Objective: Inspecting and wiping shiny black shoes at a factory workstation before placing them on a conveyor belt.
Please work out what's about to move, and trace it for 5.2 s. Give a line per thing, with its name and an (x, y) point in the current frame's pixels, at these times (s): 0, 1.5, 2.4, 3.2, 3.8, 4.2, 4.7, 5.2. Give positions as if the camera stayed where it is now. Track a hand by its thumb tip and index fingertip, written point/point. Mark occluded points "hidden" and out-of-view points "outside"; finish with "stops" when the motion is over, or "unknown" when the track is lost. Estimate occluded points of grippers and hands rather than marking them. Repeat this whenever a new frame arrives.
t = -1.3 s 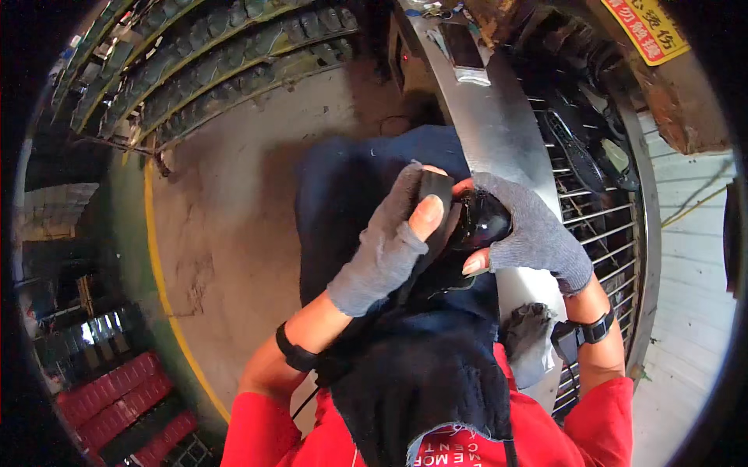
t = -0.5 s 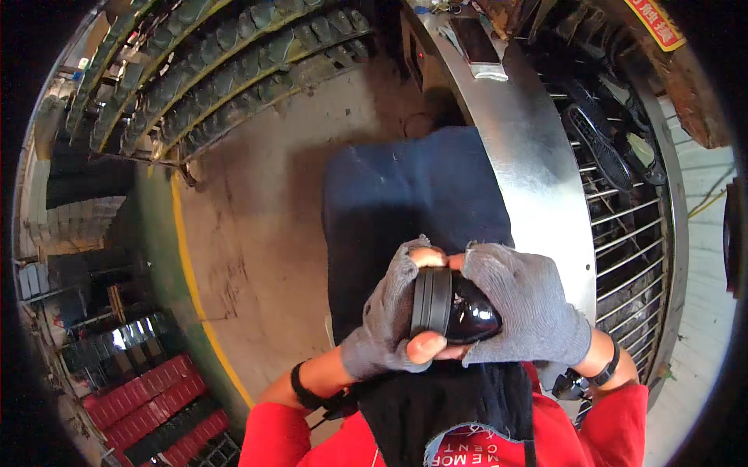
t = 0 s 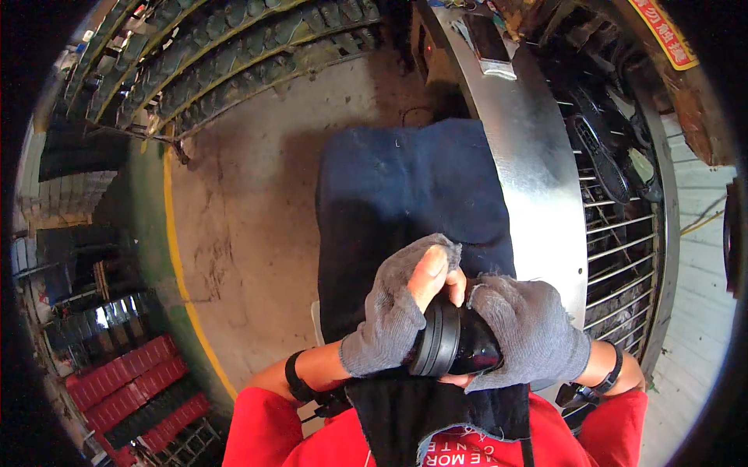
shiny black shoe on a green last: (458, 341) (434, 311) (455, 216) (440, 226) (429, 171) (434, 154) (399, 118) (396, 121)
left hand: (442, 252)/(451, 287) (403, 201)/(401, 164) (419, 225)/(426, 179) (437, 129)/(426, 103) (415, 204)/(412, 182) (406, 185)/(409, 168) (392, 149)/(413, 125) (371, 108)/(411, 101)
right hand: (457, 385)/(470, 298) (462, 403)/(414, 257) (449, 235)/(465, 132) (495, 244)/(453, 238) (453, 177)/(430, 176) (464, 169)/(437, 169) (517, 162)/(460, 121) (463, 126)/(431, 125)

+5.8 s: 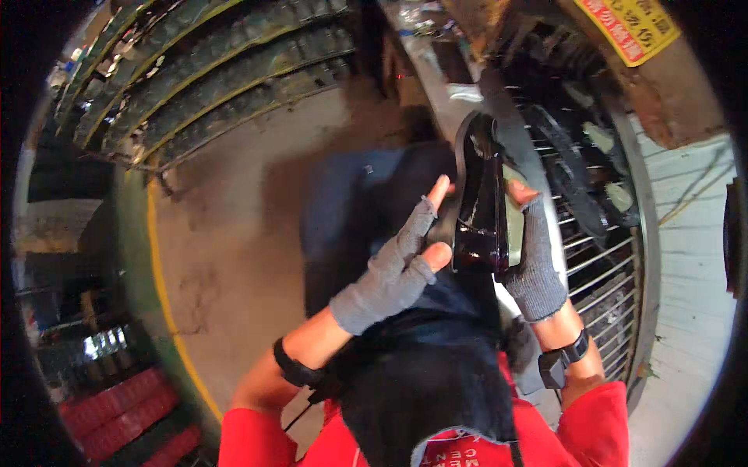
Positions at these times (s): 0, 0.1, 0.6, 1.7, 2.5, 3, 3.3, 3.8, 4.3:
shiny black shoe on a green last: (482, 198) (538, 225) (602, 333) stops
shiny black shoe on a green last: (621, 202) (621, 202) (621, 202) (609, 210) (425, 266) (491, 255) (454, 251) (427, 257) (425, 262)
black rubber sole: (581, 204) (581, 204) (581, 204) (414, 229) (430, 176) (415, 276) (402, 213) (403, 170) (407, 190)
left hand: (445, 243)/(441, 192) (440, 235)/(458, 220) (407, 238)/(418, 236) (415, 242)/(415, 233) (399, 192)/(408, 158) (432, 191)/(423, 160) (376, 141)/(421, 130) (365, 148)/(426, 143) (434, 233)/(440, 162)
right hand: (531, 191)/(491, 184) (576, 223)/(535, 210) (590, 286)/(608, 262) (623, 200)/(614, 204) (497, 266)/(446, 245) (520, 249)/(481, 249) (491, 234)/(447, 238) (469, 241)/(429, 241) (476, 249)/(432, 246)

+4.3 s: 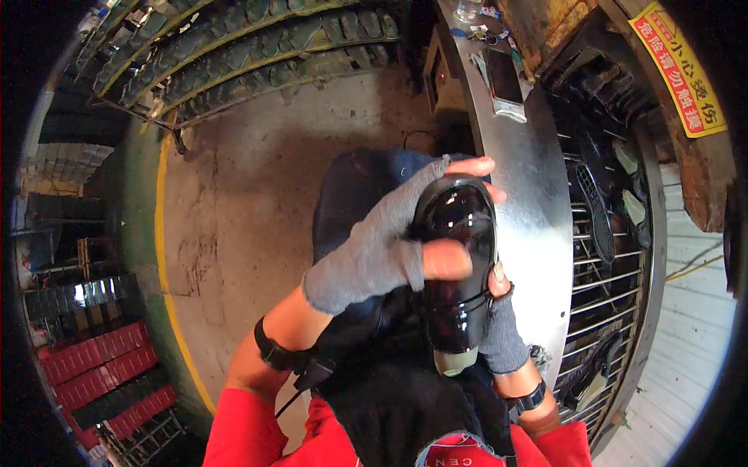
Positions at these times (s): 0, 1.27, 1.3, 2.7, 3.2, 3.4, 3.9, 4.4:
shiny black shoe on a green last: (456, 269) (506, 269) (503, 270) (451, 370) (451, 373) (447, 378) (445, 276) (424, 245)
black rubber sole: (438, 187) (453, 246) (453, 254) (419, 369) (425, 369) (419, 371) (410, 275) (468, 247)
left hand: (470, 239)/(481, 163) (474, 231)/(470, 187) (473, 231)/(471, 191) (414, 285)/(429, 326) (402, 283)/(433, 303) (406, 287)/(434, 305) (390, 187)/(426, 230) (378, 180)/(428, 191)
right hand: (497, 261)/(450, 248) (492, 296)/(502, 228) (490, 298)/(500, 228) (432, 415)/(458, 331) (434, 414)/(450, 343) (429, 422)/(442, 352) (529, 242)/(456, 235) (360, 391)/(377, 352)

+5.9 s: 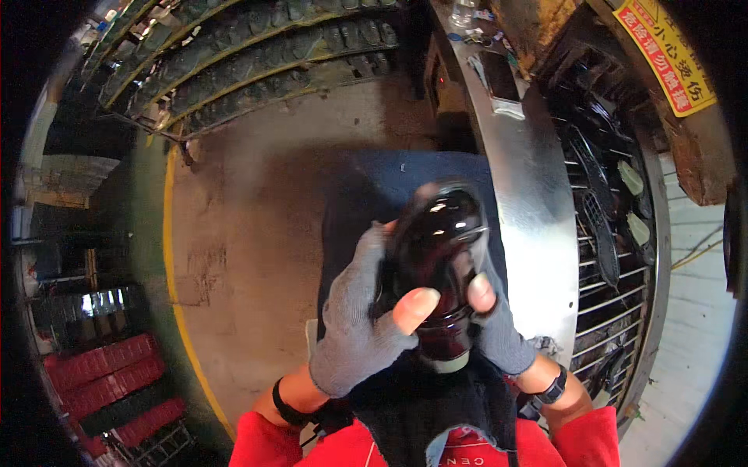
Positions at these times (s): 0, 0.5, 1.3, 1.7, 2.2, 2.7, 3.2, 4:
shiny black shoe on a green last: (439, 269) (452, 281) (435, 213) (442, 213) (490, 216) (417, 181) (417, 194) (595, 283)
black rubber sole: hidden (418, 295) (413, 210) (418, 203) (462, 220) (468, 194) (538, 250) (576, 285)
left hand: (428, 291)/(398, 217) (439, 136)/(452, 185) (410, 235)/(405, 205) (417, 232)/(412, 209) (415, 240)/(402, 190) (358, 213)/(464, 183) (366, 173)/(436, 161) (441, 245)/(454, 238)
right hand: (465, 275)/(451, 225) (473, 251)/(440, 257) (453, 223)/(433, 215) (466, 225)/(443, 221) (516, 234)/(494, 223) (514, 237)/(466, 205) (467, 221)/(461, 187) (616, 297)/(594, 281)

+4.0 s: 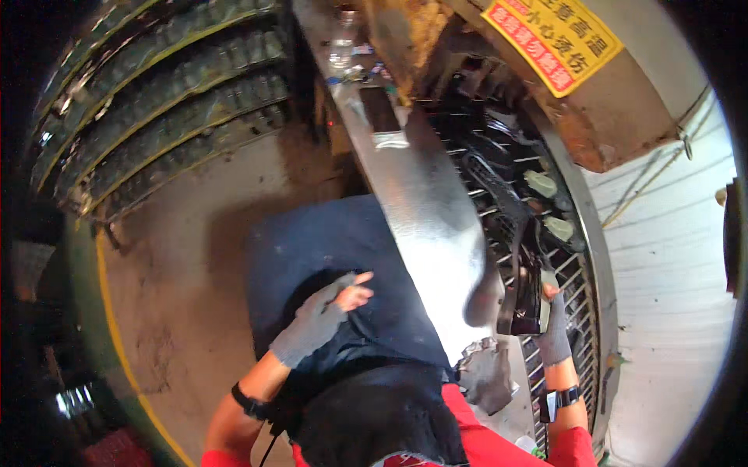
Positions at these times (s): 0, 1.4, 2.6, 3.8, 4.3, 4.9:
shiny black shoe on a green last: (561, 231) (553, 233) (388, 317) (342, 327) (333, 342) (286, 362)
black rubber sole: hidden (342, 287) (349, 314) (346, 223) (327, 263) (281, 299)
left hand: (354, 290)/(367, 279) (347, 293)/(353, 294) (358, 238)/(340, 207) (299, 246)/(347, 216) (353, 351)/(327, 264) (284, 399)/(229, 294)
right hand: (552, 285)/(526, 277) (573, 220)/(557, 223) (427, 302)/(384, 308) (395, 295)/(352, 298) (384, 325)/(345, 328) (392, 339)/(372, 325)

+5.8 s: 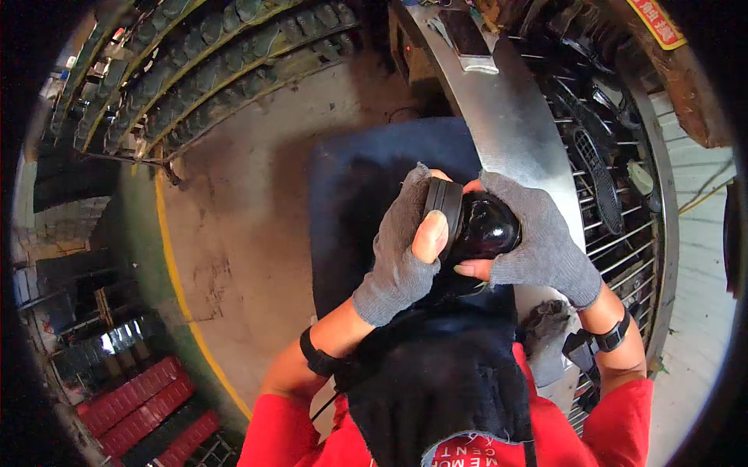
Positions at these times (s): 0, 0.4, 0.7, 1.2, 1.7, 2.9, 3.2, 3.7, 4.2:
shiny black shoe on a green last: (479, 230) (460, 265) (473, 316) (463, 342) (461, 307) (401, 260) (412, 247) (413, 256) (415, 236)
black rubber sole: (442, 216) (424, 256) (439, 322) (433, 343) (435, 366) (439, 239) (448, 198) (396, 174) hidden
left hand: (442, 213)/(444, 190) (446, 285)/(425, 214) (440, 283)/(451, 271) (427, 255)/(447, 276) (377, 225)/(379, 198) (330, 202)/(399, 201) (345, 223)/(396, 184) (397, 264)/(355, 213) (429, 202)/(404, 117)
right hand: (465, 273)/(470, 195) (449, 309)/(455, 221) (458, 371)/(472, 263) (456, 386)/(460, 294) (492, 275)/(433, 254) (447, 301)/(443, 281) (414, 259)/(443, 142) (404, 260)/(400, 149) (452, 225)/(399, 208)

